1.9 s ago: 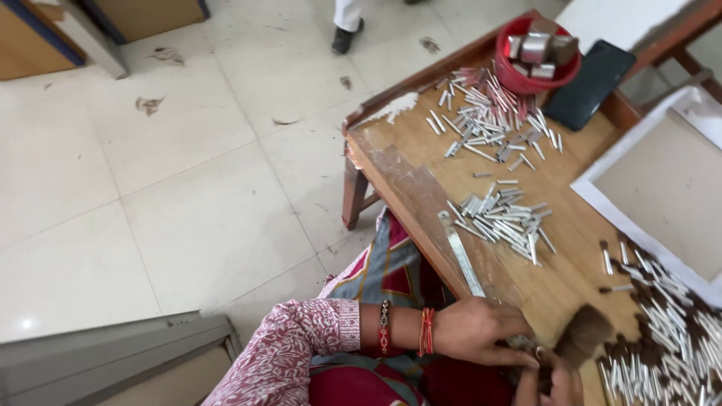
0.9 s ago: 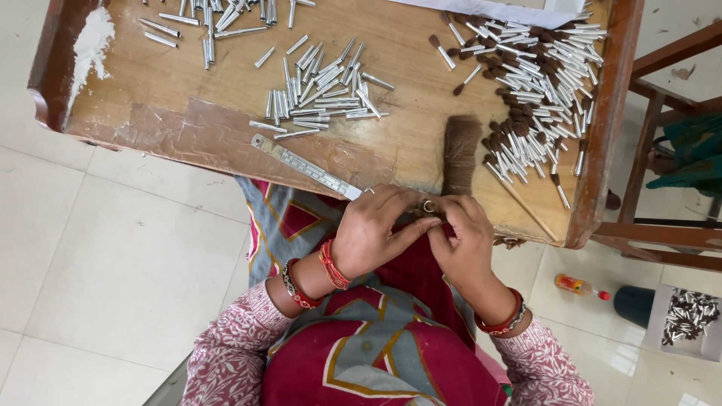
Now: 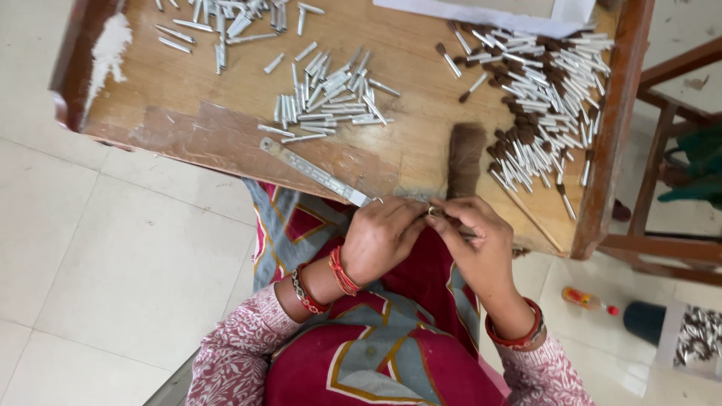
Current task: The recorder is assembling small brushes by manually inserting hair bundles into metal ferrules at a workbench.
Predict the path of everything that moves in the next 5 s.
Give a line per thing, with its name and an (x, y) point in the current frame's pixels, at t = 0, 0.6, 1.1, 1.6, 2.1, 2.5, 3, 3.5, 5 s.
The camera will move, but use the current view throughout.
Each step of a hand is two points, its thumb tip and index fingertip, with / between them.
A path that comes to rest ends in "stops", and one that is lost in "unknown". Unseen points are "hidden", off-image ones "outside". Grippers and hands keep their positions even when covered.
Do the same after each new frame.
small tuft of brown hair: (433, 209) (441, 205) (437, 249) (441, 256) (441, 262) (425, 258) (446, 246) (441, 239) (432, 237)
left hand: (420, 224)/(422, 208) (420, 232)/(411, 206) (421, 241)/(436, 250) (424, 253)/(432, 255) (425, 259)/(426, 259) (417, 258)/(424, 258) (355, 98)/(360, 98) (341, 101)/(342, 89) (413, 230)/(418, 218)
right hand: (432, 221)/(435, 203) (449, 214)/(449, 210) (450, 250)/(451, 241) (454, 256)/(454, 245) (433, 271)/(437, 244) (440, 265)/(433, 251) (454, 250)/(451, 240) (446, 241)/(448, 231) (451, 242)/(451, 233)

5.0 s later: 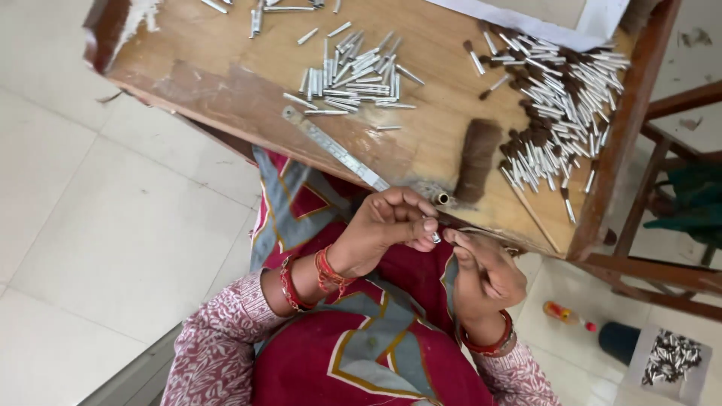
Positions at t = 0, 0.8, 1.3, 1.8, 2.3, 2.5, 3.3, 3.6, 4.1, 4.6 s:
small tuft of brown hair: (444, 236) (446, 237) (445, 223) (449, 222) (449, 230) (448, 231) (454, 240) (456, 240) (460, 236) (448, 216)
silver metal ferrule: (434, 235) (442, 234) (437, 224) (438, 226) (441, 231) (442, 229) (442, 235) (446, 234) (449, 233) (438, 215)
right hand: (463, 242)/(464, 233) (452, 241)/(458, 232) (451, 237)/(447, 220) (459, 227)/(450, 206) (454, 240)/(442, 216) (447, 246)/(440, 219) (455, 246)/(461, 227) (453, 250)/(465, 230) (443, 260)/(467, 228) (507, 232)/(525, 217)

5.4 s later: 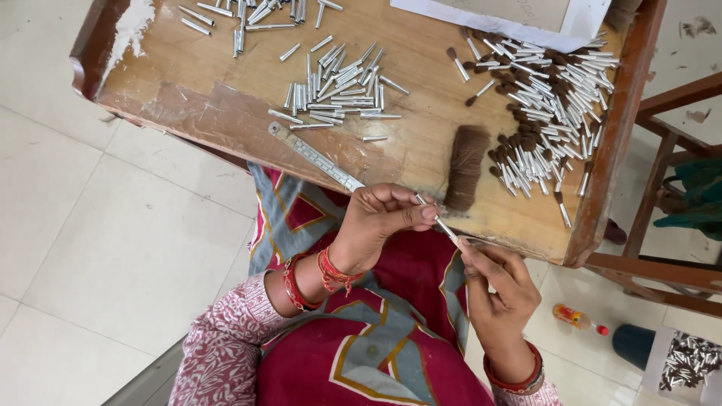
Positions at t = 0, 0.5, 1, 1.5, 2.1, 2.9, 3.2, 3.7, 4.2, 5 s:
small tuft of brown hair: (416, 194) (433, 199) (441, 240) (439, 246) (420, 237) (377, 208) (380, 210) hidden hidden hidden
silver metal ferrule: (428, 208) (430, 208) (445, 236) (447, 241) (425, 237) (385, 214) (388, 219) (548, 194) hidden hidden
thin wooden stick with metal tip: (465, 248) (512, 222) (521, 226) stops
left hand: (423, 210)/(422, 204) (424, 218)/(426, 204) (437, 249)/(440, 236) (438, 253)/(438, 241) (389, 264)/(403, 251) (332, 210)/(348, 187) (341, 214)/(351, 191) (457, 183)/(467, 142) (467, 193)/(492, 152) (462, 209)/(497, 145)
right hand: (468, 258)/(468, 242) (511, 227)/(513, 219) (449, 244)/(453, 231) (453, 242)/(456, 235) (421, 249)/(425, 241) (391, 225)/(388, 212) (398, 229)/(396, 215) (535, 204)/(536, 188) (493, 236)/(474, 214) (468, 230)/(470, 223)

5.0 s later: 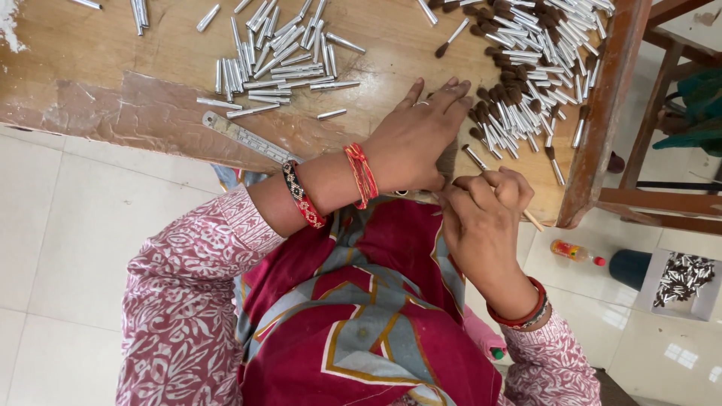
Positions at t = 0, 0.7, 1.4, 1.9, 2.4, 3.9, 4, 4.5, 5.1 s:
small brass cup mould: (402, 192) (402, 192) (402, 192) (402, 192) (413, 198) (405, 186) (405, 189) (418, 193) (408, 190)
small tuft of brown hair: (444, 187) (428, 197) (419, 231) (415, 234) (416, 198) (406, 186) (406, 188) (419, 193) (408, 190)
left hand: (436, 175)/(467, 96) (386, 171)/(382, 124) (408, 233)/(408, 229) (409, 235)/(411, 237) (398, 204)/(403, 185) (367, 167)/(367, 138) (338, 133)/(336, 119) (332, 124)/(327, 117) (401, 217)/(388, 186)
right hand: (443, 199)/(444, 193) (443, 211)/(436, 194) (421, 242)/(426, 227) (428, 242)/(427, 230) (433, 202)/(433, 194) (411, 195)/(411, 181) (410, 196)/(411, 181) (413, 200)/(417, 184) (421, 201)/(419, 181)

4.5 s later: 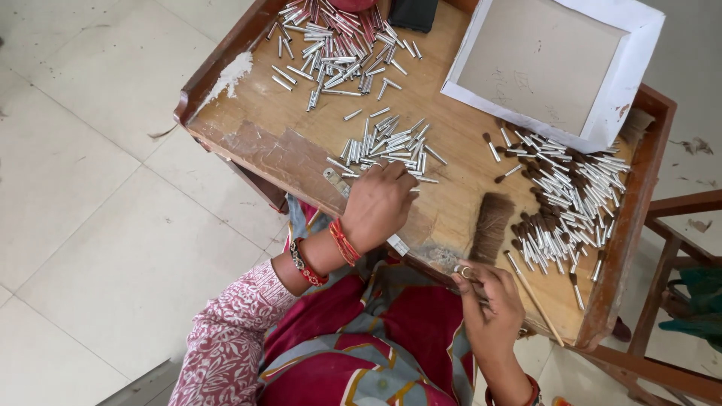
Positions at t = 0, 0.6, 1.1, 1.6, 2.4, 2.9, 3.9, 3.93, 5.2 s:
small tuft of brown hair: (465, 272) (458, 266) (463, 270) (461, 272) (459, 265) (467, 296) (459, 308) (459, 307) (461, 299)
silver metal ferrule: (410, 193) (410, 193) (410, 193) (410, 193) (410, 193) (410, 193) (410, 193) (410, 193) (453, 285)
left hand: (412, 201)/(410, 195) (451, 283)/(446, 257) (462, 286)/(456, 259) (458, 280)/(458, 263) (452, 278)/(453, 265) (454, 291)/(460, 294) (442, 300)/(443, 300) (442, 301)/(444, 301) (451, 285)/(464, 271)
right hand: (458, 277)/(464, 264) (462, 280)/(465, 263) (462, 286)/(466, 264) (462, 283)/(464, 266) (461, 275)/(463, 261) (480, 300)/(480, 291) (450, 319)/(455, 295) (451, 318)/(459, 291) (473, 308)/(476, 300)

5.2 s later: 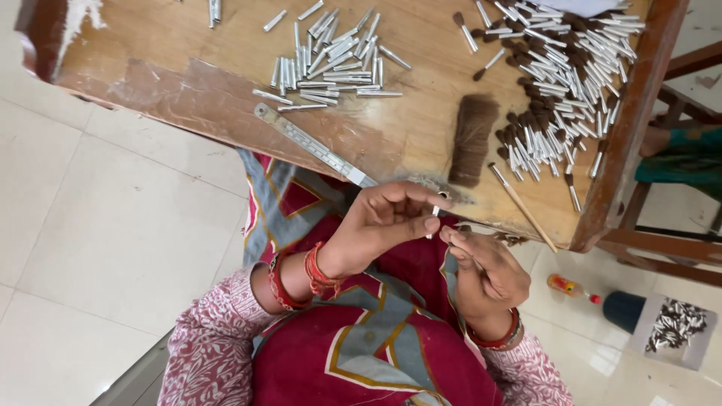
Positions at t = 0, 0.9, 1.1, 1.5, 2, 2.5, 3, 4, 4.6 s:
thin wooden stick with metal tip: (523, 208) (523, 208) (523, 208) (523, 208) (523, 208) (523, 208) (523, 208) (523, 208) (470, 231)
small tuft of brown hair: (443, 235) (445, 247) (448, 239) (449, 236) (460, 249) (460, 243) (461, 234) (446, 222) (414, 171)
silver metal ferrule: (432, 222) (440, 242) (442, 234) (444, 232) (443, 236) (445, 235) (448, 230) (430, 208) (427, 184)
left hand: (428, 223)/(442, 205) (430, 229)/(431, 229) (431, 224)/(432, 221) (430, 223)/(432, 219) (428, 227)/(428, 220) (430, 229)/(432, 222) (430, 226)/(432, 218) (428, 218)/(432, 207) (420, 191)/(423, 182)
right hand: (457, 242)/(460, 233) (449, 249)/(455, 238) (453, 242)/(456, 230) (454, 242)/(457, 223) (439, 254)/(474, 205) (455, 251)/(466, 227) (442, 262)/(470, 229) (496, 218)/(515, 197) (466, 232)/(468, 218)

